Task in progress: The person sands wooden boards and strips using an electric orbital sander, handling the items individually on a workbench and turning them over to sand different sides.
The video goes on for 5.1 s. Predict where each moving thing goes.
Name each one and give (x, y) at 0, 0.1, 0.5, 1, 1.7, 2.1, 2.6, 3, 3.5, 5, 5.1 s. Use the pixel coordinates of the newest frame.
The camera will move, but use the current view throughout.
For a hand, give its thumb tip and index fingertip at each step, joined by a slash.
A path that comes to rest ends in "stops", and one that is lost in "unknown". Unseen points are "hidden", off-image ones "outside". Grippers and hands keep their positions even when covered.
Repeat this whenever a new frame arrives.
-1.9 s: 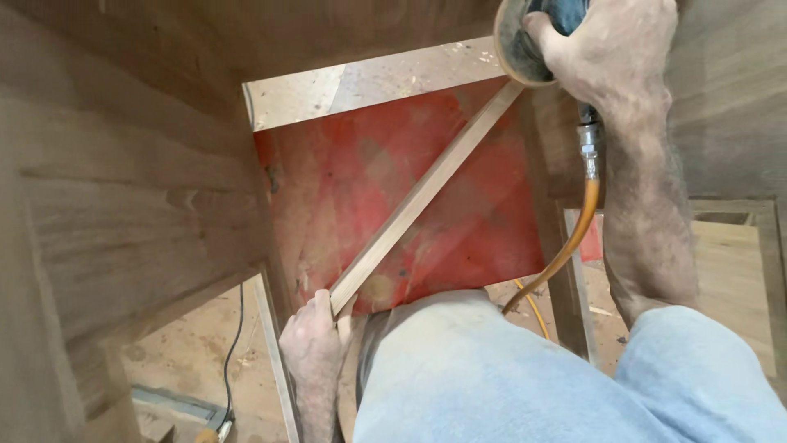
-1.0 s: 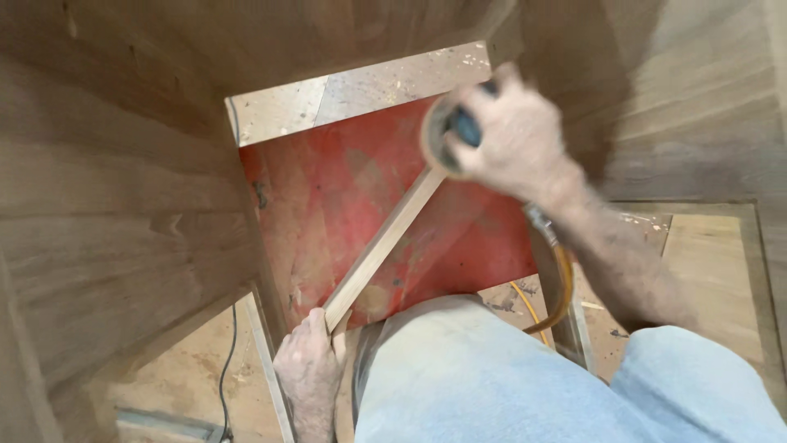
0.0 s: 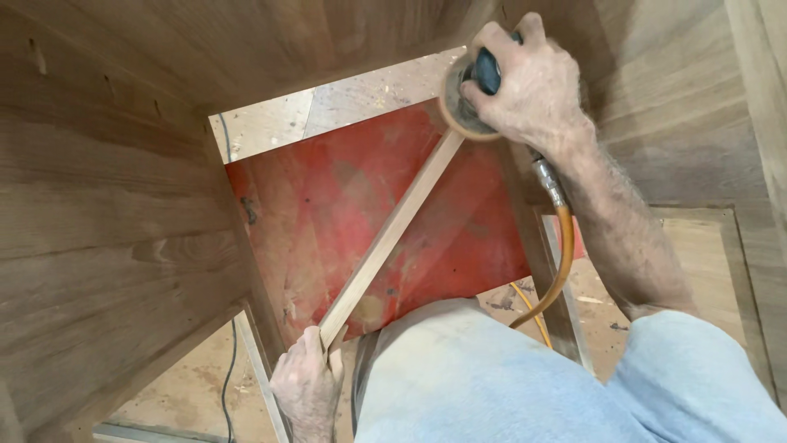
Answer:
blue orbital sander with orange air hose: (480, 86) (467, 106) (411, 192) (486, 80) (484, 82) (466, 113) (421, 173) (395, 211) (356, 271) (295, 375) (320, 333)
wooden board with a round hole: (412, 203) (411, 208) (394, 235) (411, 207) (410, 205) (411, 213) (402, 225) (390, 247) (358, 297) (385, 256) (391, 247)
left hand: (333, 335)/(316, 344) (334, 334)/(316, 345) (327, 350)/(317, 342) (339, 336)/(321, 345) (343, 331)/(324, 346) (344, 333)/(328, 349) (337, 345)/(328, 347) (332, 349)/(326, 344) (322, 369)/(309, 370) (327, 367)/(303, 358) (324, 368)/(304, 364)
right hand: (465, 92)/(481, 52) (451, 118)/(469, 75) (400, 208)/(399, 179) (471, 83)/(490, 51) (471, 90)/(488, 55) (454, 118)/(465, 84) (410, 178)/(419, 146) (384, 217)/(388, 190) (348, 279)/(347, 258) (298, 390)/(280, 368) (320, 348)/(308, 326)

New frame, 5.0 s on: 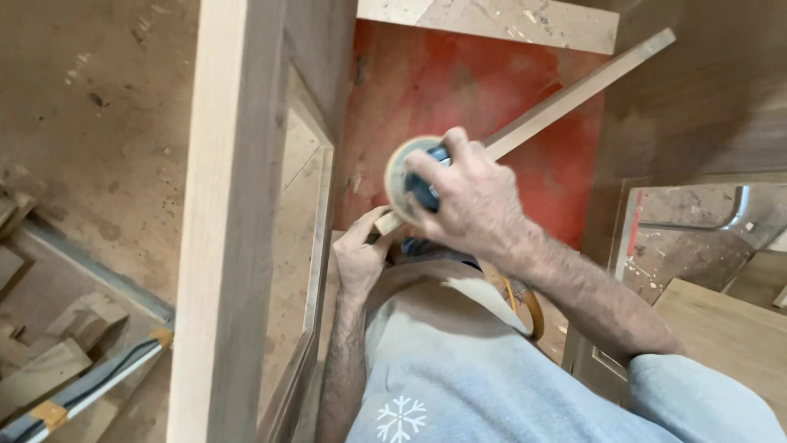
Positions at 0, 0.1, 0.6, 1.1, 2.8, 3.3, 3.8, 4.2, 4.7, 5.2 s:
blue orbital sander with orange air hose: (422, 182) (462, 154) (608, 65) outside outside outside outside outside (779, 44) (695, 103)
wooden board with a round hole: (516, 135) (535, 123) (523, 131) (517, 124) (633, 63) (692, 71) (661, 84) (629, 118) (548, 154) outside
left hand: (402, 225)/(386, 207) (406, 221)/(391, 206) (405, 226)/(390, 209) (389, 240)/(379, 212) (555, 116)/(550, 97) (560, 145)/(572, 143) (553, 148)/(582, 125) (564, 158)/(571, 157) (561, 156)/(566, 140) (562, 167)/(530, 174)
right hand: (413, 201)/(415, 167) (450, 172)/(458, 140) (594, 65)/(628, 31) outside outside outside outside outside (742, 49)/outside (673, 97)/(687, 35)

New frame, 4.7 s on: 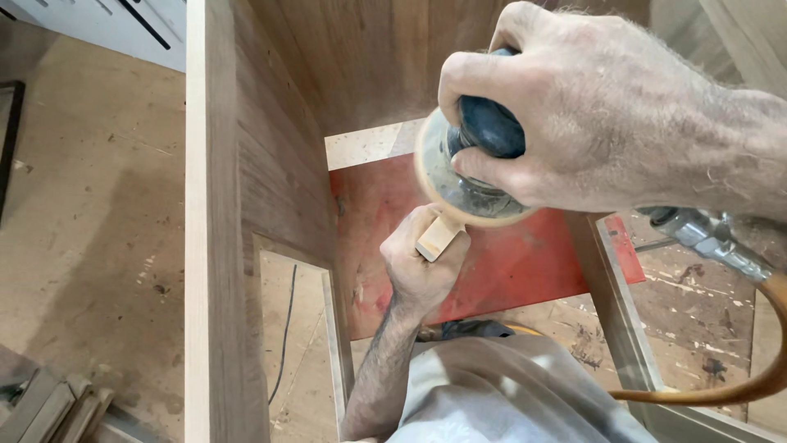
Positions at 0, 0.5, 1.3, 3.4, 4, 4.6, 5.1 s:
blue orbital sander with orange air hose: (482, 145) (447, 190) (436, 202) outside (597, 16) (573, 32) (547, 62)
wooden board with a round hole: (445, 230) (584, 61) (586, 72) (519, 174) (513, 158) (505, 156) (497, 171)
left hand: (456, 228)/(452, 217) (461, 235)/(444, 247) (475, 241)/(452, 226) (461, 235)/(469, 242) (449, 224)/(455, 239) stops
right hand: (466, 154)/(472, 121) (432, 192)/(424, 162) (418, 201)/(413, 169) (569, 8)/outside (571, 28)/(587, 4) (549, 46)/(567, 18) (531, 73)/(551, 58)

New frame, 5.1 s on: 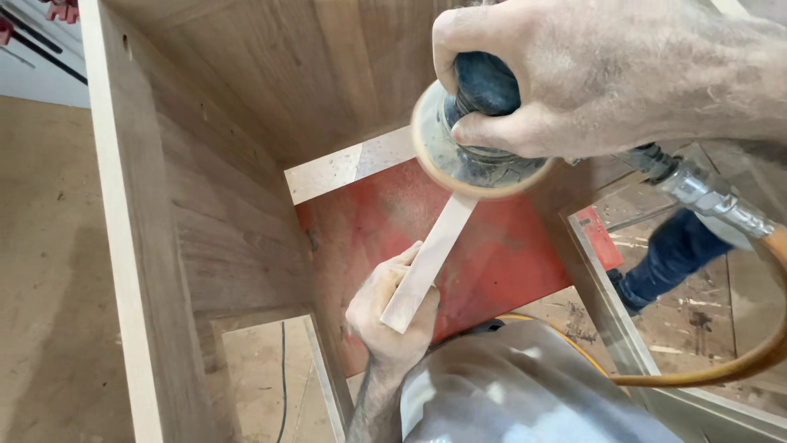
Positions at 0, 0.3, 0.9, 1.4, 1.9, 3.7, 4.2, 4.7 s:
blue orbital sander with orange air hose: (482, 113) (462, 139) (421, 212) (389, 283) (442, 164) outside (473, 67) (409, 150)
wooden board with a round hole: (455, 214) (444, 237) (420, 297) (527, 102) (420, 259) (427, 204) (409, 161) (386, 233)
left hand: (416, 278)/(422, 287) (425, 279)/(427, 288) (429, 277)/(410, 306) (442, 285)/(426, 294) (413, 283)/(424, 280) (441, 149)/(393, 157) (355, 216)/(329, 232) (351, 316)/(332, 321)
right hand: (468, 126)/(486, 109) (448, 155)/(460, 123) (407, 233)/(407, 187) (383, 304)/(369, 256) (444, 171)/(431, 140) outside unknown

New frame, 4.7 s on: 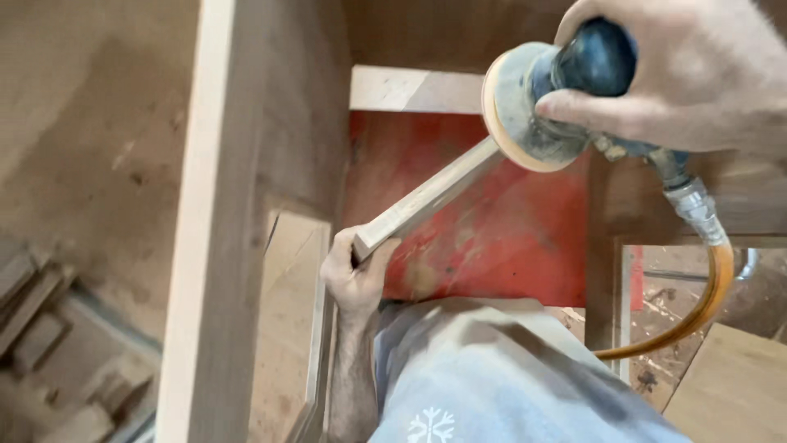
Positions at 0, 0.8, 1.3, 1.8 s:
blue orbital sander with orange air hose: (566, 89) (399, 233) (344, 290) (460, 180)
wooden board with a round hole: (467, 172) (486, 173) (478, 187) (438, 227)
left hand: (392, 239)/(371, 235) (380, 297)/(363, 281) (375, 304)/(369, 291) (385, 293)/(373, 277)
right hand: (548, 106)/(575, 50) (397, 242)/(398, 206) (353, 305)/(342, 281) (451, 185)/(463, 151)

